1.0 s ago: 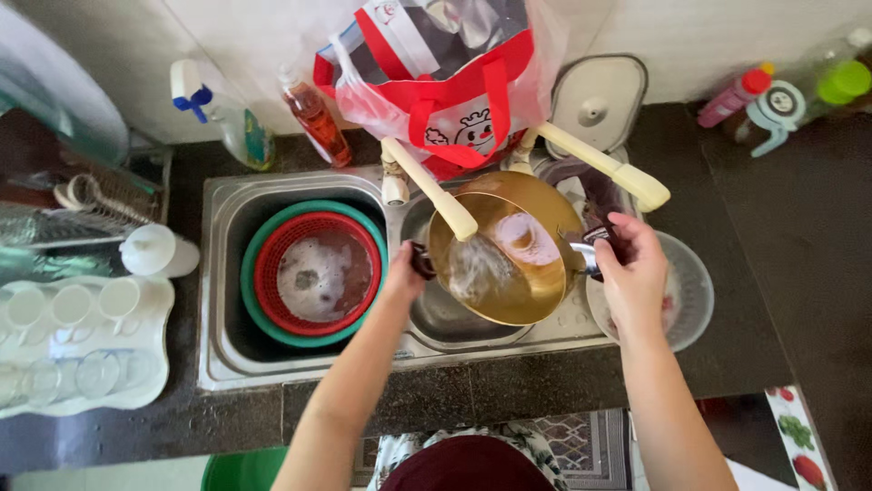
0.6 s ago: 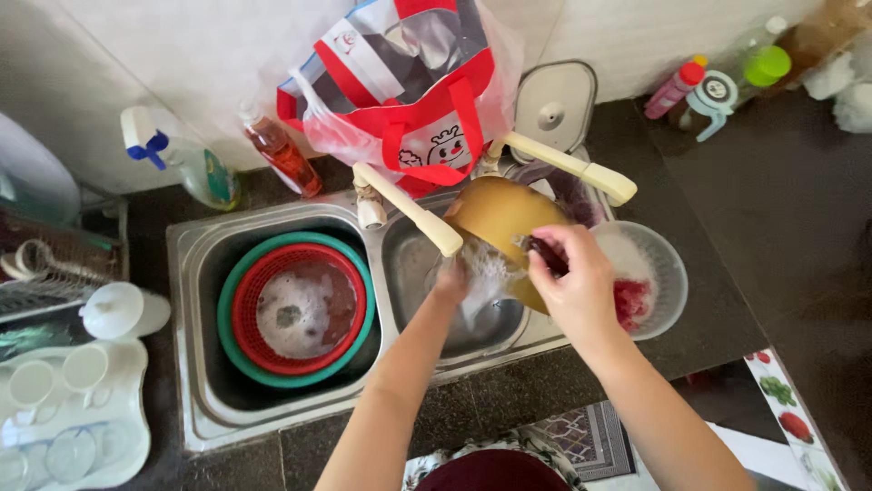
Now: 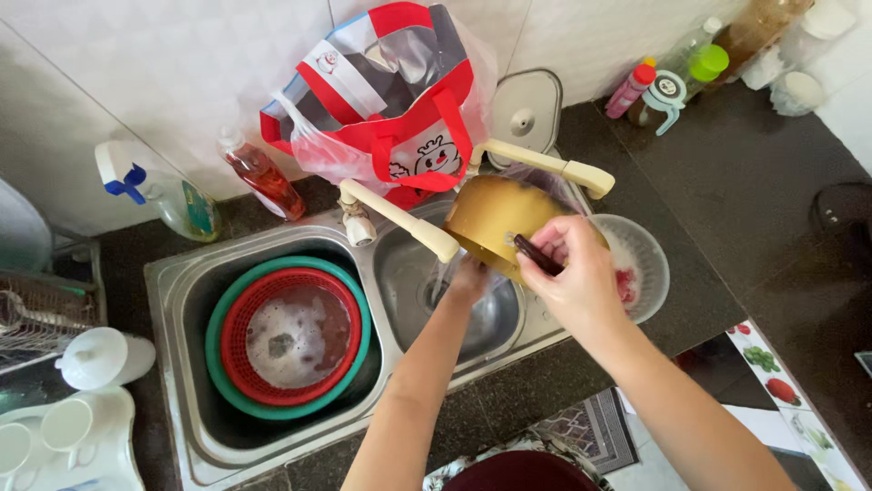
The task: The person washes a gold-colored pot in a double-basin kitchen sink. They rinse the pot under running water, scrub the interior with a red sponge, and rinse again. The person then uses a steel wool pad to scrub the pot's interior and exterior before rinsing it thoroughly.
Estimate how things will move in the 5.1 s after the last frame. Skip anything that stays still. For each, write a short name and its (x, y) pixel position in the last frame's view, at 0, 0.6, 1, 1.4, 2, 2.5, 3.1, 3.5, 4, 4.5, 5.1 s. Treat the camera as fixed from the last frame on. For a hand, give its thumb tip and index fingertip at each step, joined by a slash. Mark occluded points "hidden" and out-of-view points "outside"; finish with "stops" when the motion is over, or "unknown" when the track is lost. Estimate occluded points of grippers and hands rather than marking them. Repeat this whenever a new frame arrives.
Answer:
gold pot with dark handles: (504, 229) (507, 261) (507, 296) (513, 306) (388, 326) (326, 318) (179, 311) (205, 319) (255, 329) (415, 311) (427, 284)
red sponge: (624, 285) (624, 285) (624, 285) (624, 285) (624, 285) (624, 285) (624, 285) (624, 285) (624, 285) (605, 289) (596, 265)
cream faucet knob: (360, 230) (360, 230) (360, 230) (360, 230) (360, 230) (360, 230) (342, 220) (347, 217) (354, 224) stops
left hand: (492, 258)/(496, 244) (432, 267)/(431, 258) (455, 305)/(443, 295) (441, 308)/(441, 296) (261, 318)/(274, 313) (208, 368)/(212, 363) (196, 362)/(173, 352) (233, 407)/(231, 382) (148, 399)/(132, 398) (340, 327)/(332, 326) (367, 290)/(361, 287)
right hand: (521, 257)/(543, 239) (569, 247)/(594, 229) (570, 246)/(586, 232) (612, 244)/(611, 236) (479, 268)/(474, 272) (411, 241)/(410, 240) (349, 218)/(338, 224) (353, 220)/(340, 227) (492, 263)/(476, 268) (584, 295)/(592, 282) (583, 251)/(580, 256)

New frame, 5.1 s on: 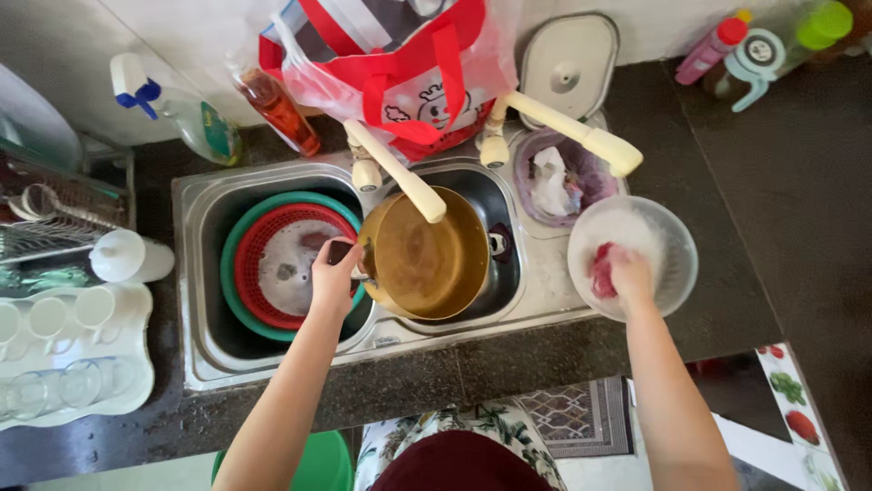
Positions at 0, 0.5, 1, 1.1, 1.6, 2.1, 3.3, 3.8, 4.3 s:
red sponge: (604, 270) hidden hidden hidden (408, 253) (414, 231) hidden (418, 255) hidden
left hand: (360, 250)/(356, 246) (358, 252)/(352, 249) (361, 251)/(353, 249) (363, 252)/(353, 250) (361, 254)/(354, 251) (363, 254)/(353, 250) (357, 248)/(350, 246) (383, 231)/(376, 232) (386, 237)/(376, 236)
right hand: (608, 246)/(605, 250) (438, 249)/(437, 246) (407, 213)/(410, 209) (395, 243)/(391, 243) (408, 257)/(403, 244) (405, 233)/(420, 214) (381, 244)/(385, 260) (405, 234)/(397, 245) (404, 284)/(400, 295)

